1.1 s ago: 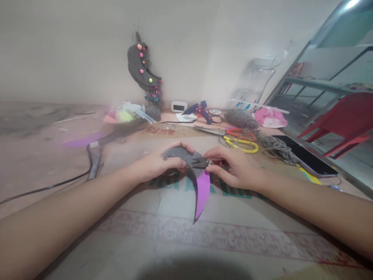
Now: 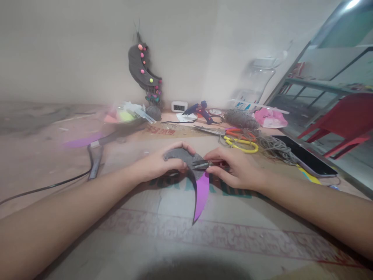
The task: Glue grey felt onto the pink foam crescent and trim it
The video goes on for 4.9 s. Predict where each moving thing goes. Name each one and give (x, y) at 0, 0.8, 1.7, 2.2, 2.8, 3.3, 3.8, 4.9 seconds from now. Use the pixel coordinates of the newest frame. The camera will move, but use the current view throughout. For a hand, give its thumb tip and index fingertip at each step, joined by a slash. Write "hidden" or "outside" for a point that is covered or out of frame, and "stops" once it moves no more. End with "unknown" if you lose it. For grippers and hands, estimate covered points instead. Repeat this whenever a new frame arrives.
grey and pink foam crescent: (195, 163) (194, 162) (194, 162) (194, 162) (196, 162) (197, 152) (202, 152) (194, 154)
small thread snips: (208, 164) (207, 164) (206, 167) (207, 168) (213, 152) (213, 149) (219, 141) (210, 156)
left hand: (187, 167)/(191, 155) (186, 166)/(191, 155) (185, 166)/(191, 154) (186, 166)/(191, 155) (188, 167)/(194, 153) (194, 158)/(186, 170) (192, 157)/(187, 168) (189, 149)/(185, 165)
right hand: (208, 172)/(204, 162) (206, 170)/(204, 165) (207, 176)/(204, 167) (207, 173)/(203, 167) (204, 159)/(204, 156) (203, 152)/(208, 158) (209, 147)/(211, 153) (207, 161)/(203, 153)

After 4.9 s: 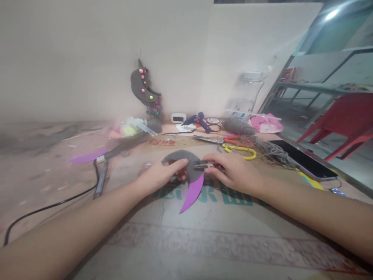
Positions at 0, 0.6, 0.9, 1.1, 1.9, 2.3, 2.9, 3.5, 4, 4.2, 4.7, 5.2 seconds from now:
grey and pink foam crescent: (194, 164) (193, 165) (193, 165) (193, 164) (196, 166) (200, 168) (200, 180) (195, 181) (194, 183) stops
small thread snips: (209, 165) (207, 166) (208, 164) (215, 152) (207, 156) (207, 141) (206, 151) (206, 171) (203, 173) (203, 173) (203, 173) (203, 177)
left hand: (189, 160)/(186, 175) (189, 161)/(186, 175) (189, 161)/(186, 176) (189, 160)/(185, 176) (191, 171)/(192, 153) (193, 162)/(192, 167) (191, 162)/(182, 178) (190, 160)/(185, 173) stops
right hand: (207, 170)/(203, 162) (205, 172)/(203, 165) (207, 168)/(204, 164) (208, 159)/(207, 152) (201, 163)/(203, 168) (211, 148)/(207, 151) (209, 153)/(203, 155) (207, 177)/(201, 168) (204, 176)/(199, 170) (204, 177)/(199, 171) (205, 174)/(201, 171) (204, 179)/(199, 173)

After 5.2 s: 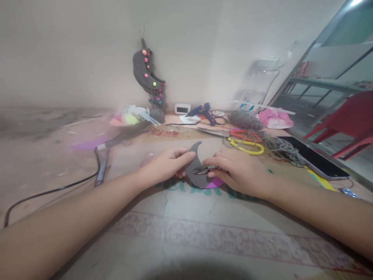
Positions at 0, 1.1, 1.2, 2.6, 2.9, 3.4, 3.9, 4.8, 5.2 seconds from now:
grey and pink foam crescent: (199, 177) (200, 178) (202, 177) (200, 177) (199, 178) (198, 179) (198, 178) (205, 172) (188, 169)
small thread snips: (208, 170) (213, 160) (216, 153) (212, 167) (211, 168) (209, 169) (209, 169) (224, 132) (211, 167)
left hand: (197, 154)/(191, 166) (197, 155)/(191, 167) (198, 155)/(191, 167) (197, 154)/(190, 166) (196, 154)/(190, 166) (197, 155)/(191, 167) (198, 156)/(191, 167) (194, 150)/(184, 165) (191, 145)/(190, 160)
right hand: (210, 172)/(205, 166) (213, 163)/(208, 156) (215, 159)/(211, 151) (213, 171)/(208, 165) (213, 172)/(208, 165) (211, 173)/(207, 167) (211, 171)/(206, 167) (227, 134)/(222, 136) (212, 172)/(203, 164)

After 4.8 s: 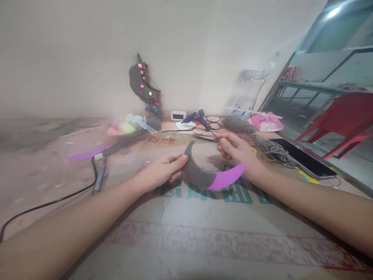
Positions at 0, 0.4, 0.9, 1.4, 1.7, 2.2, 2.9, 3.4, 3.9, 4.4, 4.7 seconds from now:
grey and pink foam crescent: (199, 177) (183, 174) (185, 164) (188, 164) (187, 164) (186, 167) (186, 167) stops
small thread snips: (216, 138) (205, 171) (213, 157) (210, 149) (207, 164) (207, 168) (206, 169) (206, 165) stops
left hand: (189, 156)/(180, 171) (186, 151)/(185, 166) (183, 149)/(180, 157) (193, 162)/(194, 166) (190, 160)/(192, 164) (188, 162)/(189, 165) (190, 162)/(189, 167) (191, 163)/(192, 167) stops
right hand: (219, 140)/(215, 141) (206, 176)/(198, 170) (210, 165)/(205, 157) (214, 154)/(205, 151) (208, 165)/(199, 160) (206, 173)/(197, 166) (206, 173)/(199, 166) (205, 169)/(200, 163) stops

